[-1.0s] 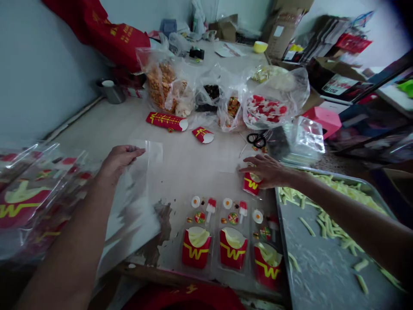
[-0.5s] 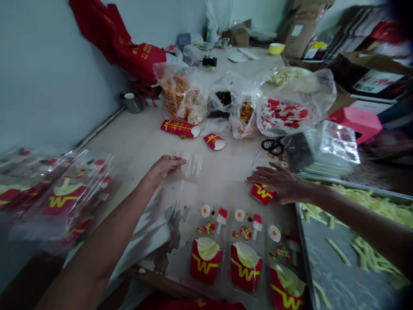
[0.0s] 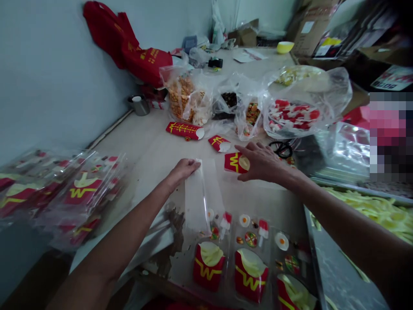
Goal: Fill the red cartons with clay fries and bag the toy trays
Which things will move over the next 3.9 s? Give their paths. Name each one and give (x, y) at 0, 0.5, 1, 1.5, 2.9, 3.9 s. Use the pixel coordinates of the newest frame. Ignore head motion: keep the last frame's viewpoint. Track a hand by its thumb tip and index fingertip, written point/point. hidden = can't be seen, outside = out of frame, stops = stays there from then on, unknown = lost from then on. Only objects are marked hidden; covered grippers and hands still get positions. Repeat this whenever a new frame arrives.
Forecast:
clear toy tray with red fries carton: (247, 161) (251, 157) (245, 155) (228, 183) (243, 168) (236, 170)
clear plastic sleeve bag: (203, 198) (196, 198) (185, 195) (185, 194) (192, 204) (183, 194)
left hand: (206, 166)/(199, 171) (212, 167)/(205, 167) (207, 165)/(201, 163) (203, 170)/(199, 164) (208, 186)/(200, 182) (198, 179)/(200, 169)
right hand: (239, 179)/(235, 149) (239, 173)/(240, 141) (234, 171)/(236, 139) (223, 198)/(216, 168) (234, 180)/(236, 150) (228, 182)/(232, 155)

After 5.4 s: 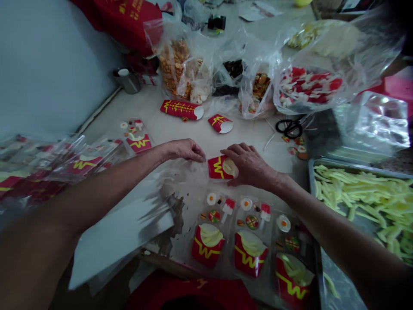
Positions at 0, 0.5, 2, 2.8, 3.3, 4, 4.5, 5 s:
clear toy tray with red fries carton: (232, 169) (231, 165) (231, 162) (214, 151) (196, 146) (177, 132) stops
clear plastic sleeve bag: (184, 181) (181, 179) (198, 162) (205, 150) (196, 146) (177, 132) stops
clear plastic sleeve bag: hidden hidden hidden hidden hidden (274, 149) (245, 141) (221, 161)
left hand: (205, 164)/(205, 162) (203, 159)/(204, 153) (210, 154)/(210, 153) (217, 151)/(217, 152) (219, 157)/(221, 158) (255, 164)/(252, 150) (230, 162)/(217, 157) (184, 193)/(183, 165)
right hand: (229, 181)/(221, 153) (222, 181)/(225, 152) (232, 184)/(243, 163) (225, 161)/(237, 145) (217, 153)/(221, 158) (300, 156)/(298, 151) (276, 146)/(272, 125) (254, 153)/(257, 150)

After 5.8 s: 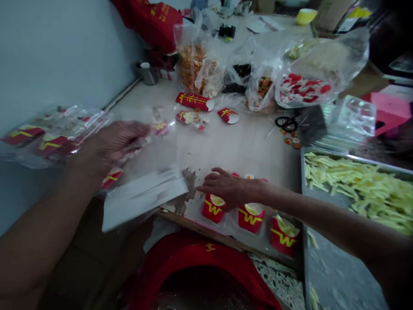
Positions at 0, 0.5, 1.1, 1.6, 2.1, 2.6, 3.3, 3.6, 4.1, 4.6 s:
clear toy tray with red fries carton: (217, 198) (215, 191) (239, 134) (235, 138) (229, 138) (224, 146) (229, 160) (222, 158) (220, 160) (216, 156)
clear plastic sleeve bag: (157, 146) (171, 164) (189, 178) (185, 181) (183, 183) (181, 182) (184, 177) (183, 170) (190, 166) (207, 156)
left hand: (154, 132)/(151, 134) (180, 141)/(173, 142) (203, 153)/(195, 150) (203, 159)/(197, 155) (201, 164)/(197, 158) (201, 164)/(197, 159) (207, 159)/(205, 154) (206, 154)/(210, 151) (206, 162)/(205, 152) (216, 160)/(217, 159)
right hand: (224, 211)/(198, 192) (223, 207)/(196, 184) (230, 144)/(228, 112) (225, 147)/(225, 116) (220, 148)/(221, 113) (219, 154)/(213, 127) (227, 171)/(214, 148) (218, 168)/(207, 147) (231, 175)/(234, 157) (226, 174)/(231, 156)

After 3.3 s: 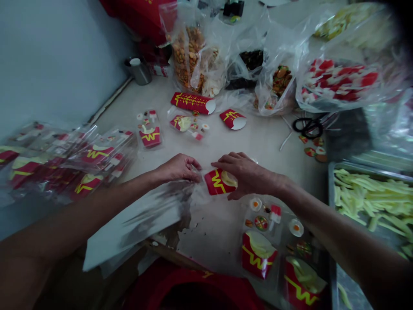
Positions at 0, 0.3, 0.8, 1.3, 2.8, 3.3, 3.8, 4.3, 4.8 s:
clear toy tray with red fries carton: (231, 179) (222, 178) (221, 177) (215, 175) (200, 158) stops
clear toy tray with red fries carton: (260, 239) (260, 239) (260, 239) (260, 239) (260, 239) (242, 231) (231, 199) (240, 178) (252, 162)
clear plastic sleeve bag: (177, 198) (176, 189) (185, 181) (204, 170) (200, 158) stops
clear plastic sleeve bag: hidden hidden hidden hidden (141, 210) (141, 213) (153, 201) (173, 217) (179, 225)
left hand: (202, 181)/(202, 171) (201, 176)/(207, 169) (202, 183)/(202, 169) (214, 182)/(216, 180) (151, 177)/(149, 175) (157, 185)/(149, 182) (165, 177)/(162, 175) (184, 180)/(178, 178) (205, 190)/(191, 184)
right hand: (228, 196)/(211, 166) (217, 192)/(203, 165) (233, 198)/(237, 175) (226, 199)/(233, 176) (274, 247)/(257, 234) (247, 258)/(245, 247) (232, 216)/(215, 184) (233, 202)/(227, 157) (238, 177)/(242, 141)

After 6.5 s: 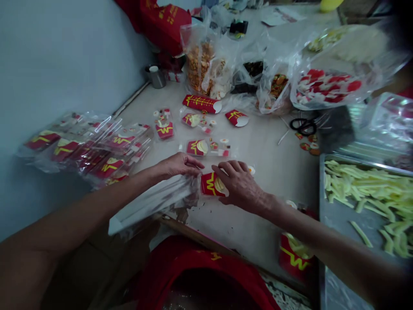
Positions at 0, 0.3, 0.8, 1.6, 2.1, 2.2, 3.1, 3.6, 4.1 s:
clear toy tray with red fries carton: (225, 183) (222, 190) (209, 186) (211, 192) (205, 194) (205, 194) (207, 196) (203, 194) (188, 176)
clear plastic sleeve bag: (168, 195) (163, 201) (154, 195) (155, 198) (159, 190) (160, 191) (171, 181) (178, 186) (187, 176)
left hand: (202, 175)/(205, 169) (195, 177)/(188, 176) (184, 171)/(182, 172) (191, 183)/(194, 184) (188, 183)/(191, 170) (186, 188)/(188, 175) (185, 182)/(186, 183) (197, 187)/(198, 190) (198, 178)/(199, 183)
right hand: (222, 195)/(212, 169) (213, 201)/(211, 174) (202, 199)/(201, 170) (206, 205)/(199, 178) (189, 205)/(202, 182) (189, 203)/(202, 180) (197, 219)/(211, 186) (201, 211)/(211, 184) (208, 191)/(211, 196)

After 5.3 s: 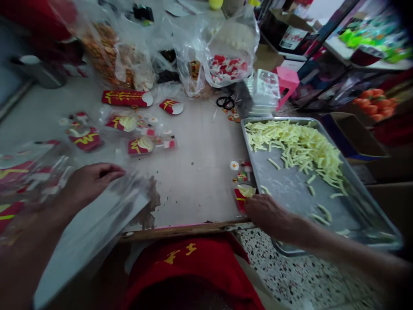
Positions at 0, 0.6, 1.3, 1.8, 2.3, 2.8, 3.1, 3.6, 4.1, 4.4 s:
clear toy tray with red fries carton: (243, 187) (203, 170) (211, 157) (204, 139) (198, 147) (198, 156) (197, 169) (173, 175) (177, 178) (176, 178)
clear plastic sleeve bag: (116, 207) (141, 205) (139, 211) (148, 211) (145, 202) (132, 201) (141, 200) (117, 196) (133, 183) (139, 177)
left hand: (126, 171)/(125, 175) (147, 174)/(145, 170) (157, 177)/(150, 181) (167, 175)/(154, 178) (173, 173)/(165, 167) (168, 166)/(162, 167) (167, 173)/(164, 170) (147, 172)/(152, 161) (154, 183)/(153, 169) (154, 181)/(158, 176)
right hand: (249, 214)/(249, 215) (216, 181)/(187, 164) (209, 175)/(190, 147) (195, 156)/(187, 119) (191, 164)/(178, 129) (195, 173)/(181, 145) (198, 185)/(177, 162) (161, 192)/(160, 166) (190, 193)/(191, 165) (187, 196)/(190, 169)

